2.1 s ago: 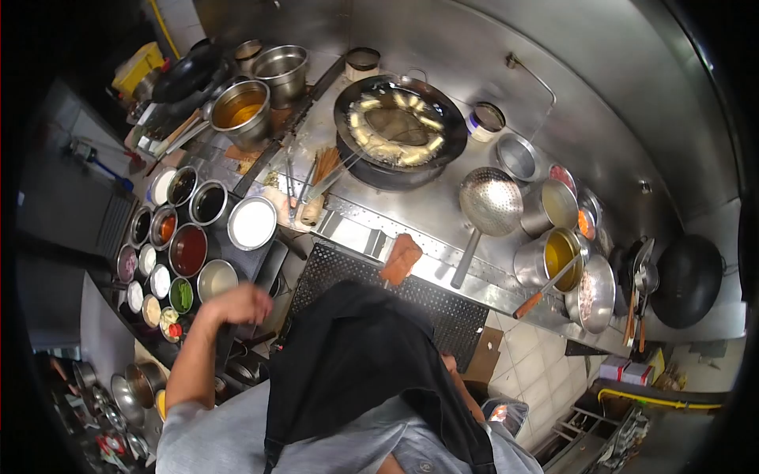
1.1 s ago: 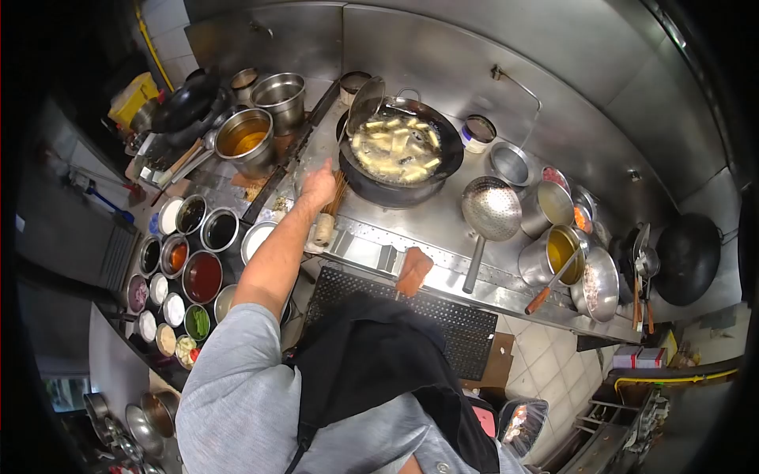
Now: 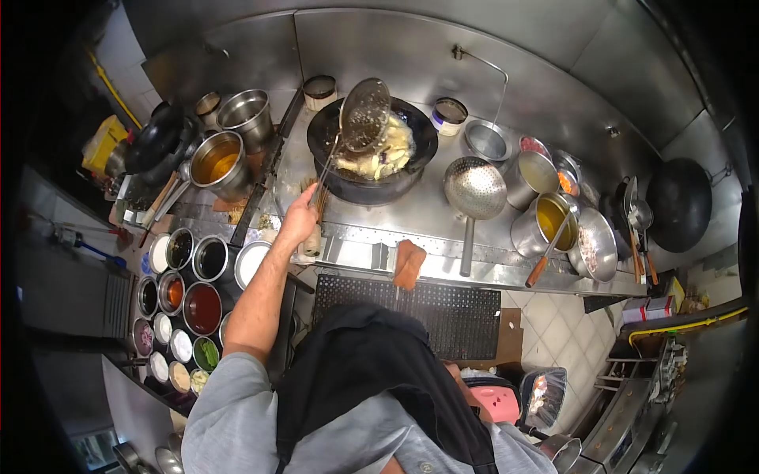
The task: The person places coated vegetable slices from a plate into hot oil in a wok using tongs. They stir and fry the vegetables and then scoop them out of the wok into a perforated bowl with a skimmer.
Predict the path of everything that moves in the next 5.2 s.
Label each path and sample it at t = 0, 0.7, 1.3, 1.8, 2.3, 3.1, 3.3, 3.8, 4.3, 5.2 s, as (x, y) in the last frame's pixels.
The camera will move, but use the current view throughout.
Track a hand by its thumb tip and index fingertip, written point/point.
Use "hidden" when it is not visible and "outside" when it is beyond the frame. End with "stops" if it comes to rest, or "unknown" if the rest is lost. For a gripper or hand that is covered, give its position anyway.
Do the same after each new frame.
wire mesh skimmer: (364, 115) (373, 144) (390, 121) (379, 113) (343, 116) (402, 116) (398, 118) (341, 107) (379, 148) (363, 98)
coated vegetable slices: (382, 149) (397, 146) (397, 135) (393, 143) (393, 143) (408, 138) (397, 151) (390, 152) (395, 148) (390, 134)
left hand: (312, 209)/(313, 186) (328, 212)/(325, 191) (341, 211)/(339, 188) (328, 197)/(329, 177) (299, 189)/(304, 167) (343, 202)/(347, 181) (335, 205)/(338, 181) (293, 189)/(295, 168) (331, 213)/(330, 192) (314, 181)/(317, 163)
right hand: (437, 367)/(434, 365) (462, 354)/(458, 355) (460, 346)/(456, 346) (456, 351)/(452, 350) (457, 348)/(454, 344) (462, 352)/(457, 352) (460, 349)/(455, 348) (459, 345)/(455, 343) (459, 351)/(455, 349) (441, 348)/(438, 347)

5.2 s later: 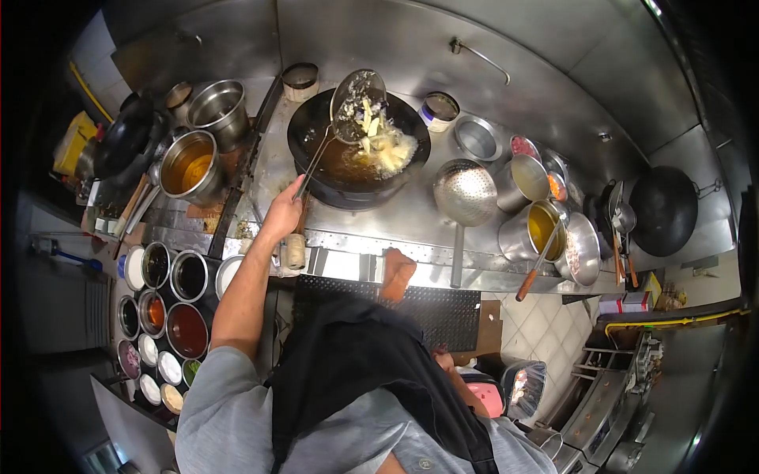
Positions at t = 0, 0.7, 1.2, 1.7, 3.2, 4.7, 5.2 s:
wire mesh skimmer: (358, 104) (351, 95) (300, 70) (307, 84) (411, 173) (348, 122) (397, 144)
left hand: (299, 199)/(302, 176) (292, 193)/(295, 170) (269, 111)/(270, 102) (253, 181)/(253, 163) (321, 271)/(330, 247) (306, 214)/(308, 195) (303, 255)/(309, 233)
right hand: (430, 356)/(426, 355) (430, 342)/(428, 339) (428, 360)/(424, 359) (433, 352)/(429, 350) (452, 350)/(448, 347) (434, 364)/(431, 364) (430, 359)/(426, 359)

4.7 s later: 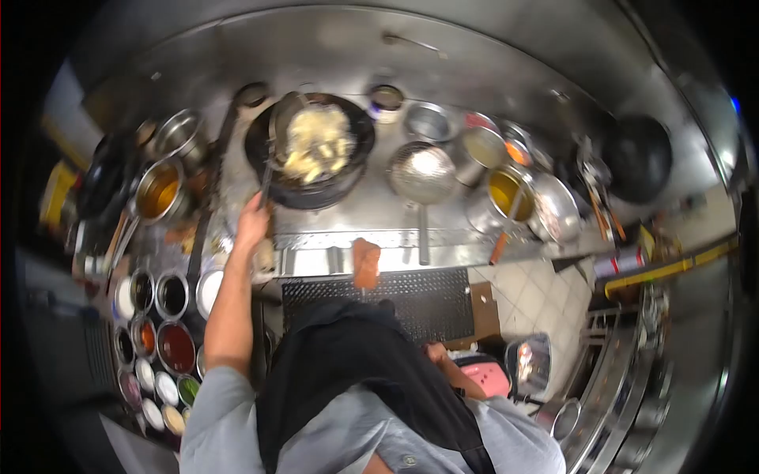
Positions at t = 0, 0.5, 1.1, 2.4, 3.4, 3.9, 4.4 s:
wire mesh skimmer: (287, 122) (331, 131) (297, 123) (301, 118) (298, 138) (254, 107) (286, 123)
left hand: (261, 212)/(261, 195) (259, 247)/(263, 226) (231, 242)/(233, 219) (248, 229)/(248, 208) (257, 257)/(253, 235) (229, 217)/(223, 196) (271, 202)/(264, 188)

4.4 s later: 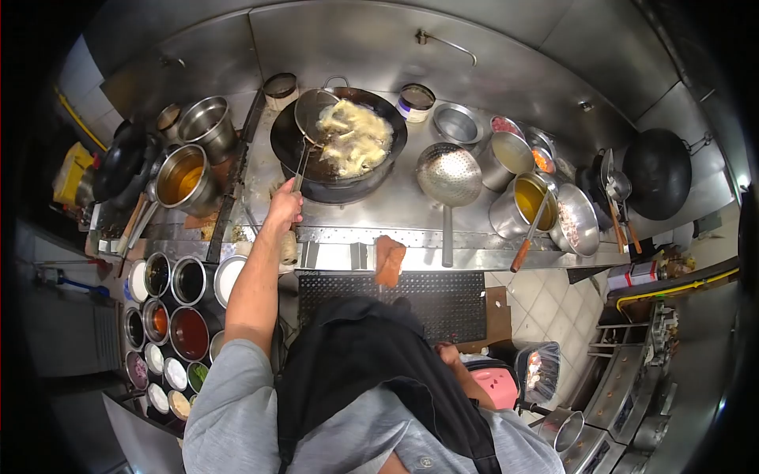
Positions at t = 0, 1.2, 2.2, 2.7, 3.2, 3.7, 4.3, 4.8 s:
wire mesh skimmer: (319, 116) (298, 117) (355, 120) (299, 101) (336, 149) (357, 115) (356, 116) (297, 119)
coated vegetable slices: (353, 136) (342, 147) (350, 150) (349, 154) (371, 149) (387, 129) (404, 145) (404, 145)
left hand: (300, 194)/(293, 179) (245, 195)/(253, 175) (289, 211)/(293, 190) (253, 197)/(254, 174) (284, 223)/(290, 207) (320, 193)/(317, 176) (305, 225)/(301, 204) (266, 205)/(263, 187)
right hand: (435, 349)/(431, 347) (437, 345)/(436, 341) (435, 348)/(430, 348) (437, 348)/(433, 347) (448, 342)/(444, 342) (460, 348)/(455, 346) (453, 331)/(447, 330) (454, 328)/(450, 327)

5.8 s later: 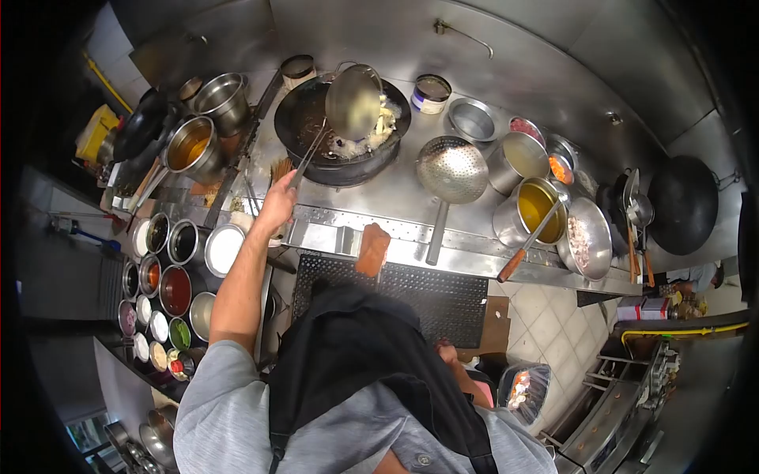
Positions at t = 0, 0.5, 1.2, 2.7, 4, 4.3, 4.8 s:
wire mesh skimmer: (353, 103) (326, 89) (274, 52) (339, 108) (292, 95) (318, 94) (341, 87)
coated vegetable slices: (375, 128) (375, 128) (375, 128) (375, 128) (375, 128) (349, 114) (350, 126)
left hand: (294, 191)/(296, 173) (263, 199)/(267, 179) (248, 109)/(254, 94) (284, 215)/(282, 197) (265, 175)/(264, 160) (294, 168)/(292, 154) (271, 173)/(275, 156)
right hand: (435, 348)/(429, 346) (423, 328)/(420, 326) (413, 335)/(409, 334) (429, 352)/(425, 353) (429, 335)/(425, 337) (429, 341)/(425, 341) (428, 341)/(424, 343)

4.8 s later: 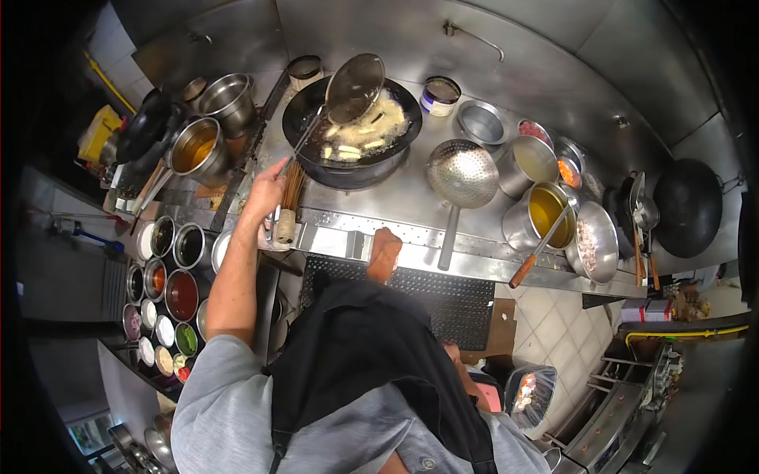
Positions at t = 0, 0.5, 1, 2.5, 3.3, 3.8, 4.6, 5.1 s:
wire mesh skimmer: (355, 89) (304, 102) (340, 116) (347, 115) (336, 101) (306, 123) (344, 106) (346, 107)
coated vegetable slices: (369, 128) (369, 128) (366, 129) (366, 130) (359, 133) (359, 133) (355, 111) (354, 114)
left hand: (282, 178)/(285, 159) (258, 189)/(260, 173) (307, 187)/(309, 171) (305, 194)/(307, 174) (276, 216)/(278, 194) (259, 196)/(266, 177) (291, 179)/(296, 166) (281, 193)/(287, 177)
right hand: (438, 346)/(434, 348) (440, 337)/(437, 333) (441, 342)/(437, 341) (438, 342)/(434, 344) (443, 329)/(439, 330) (453, 251)/(447, 252) (437, 243)/(436, 243) (442, 252)/(443, 252)

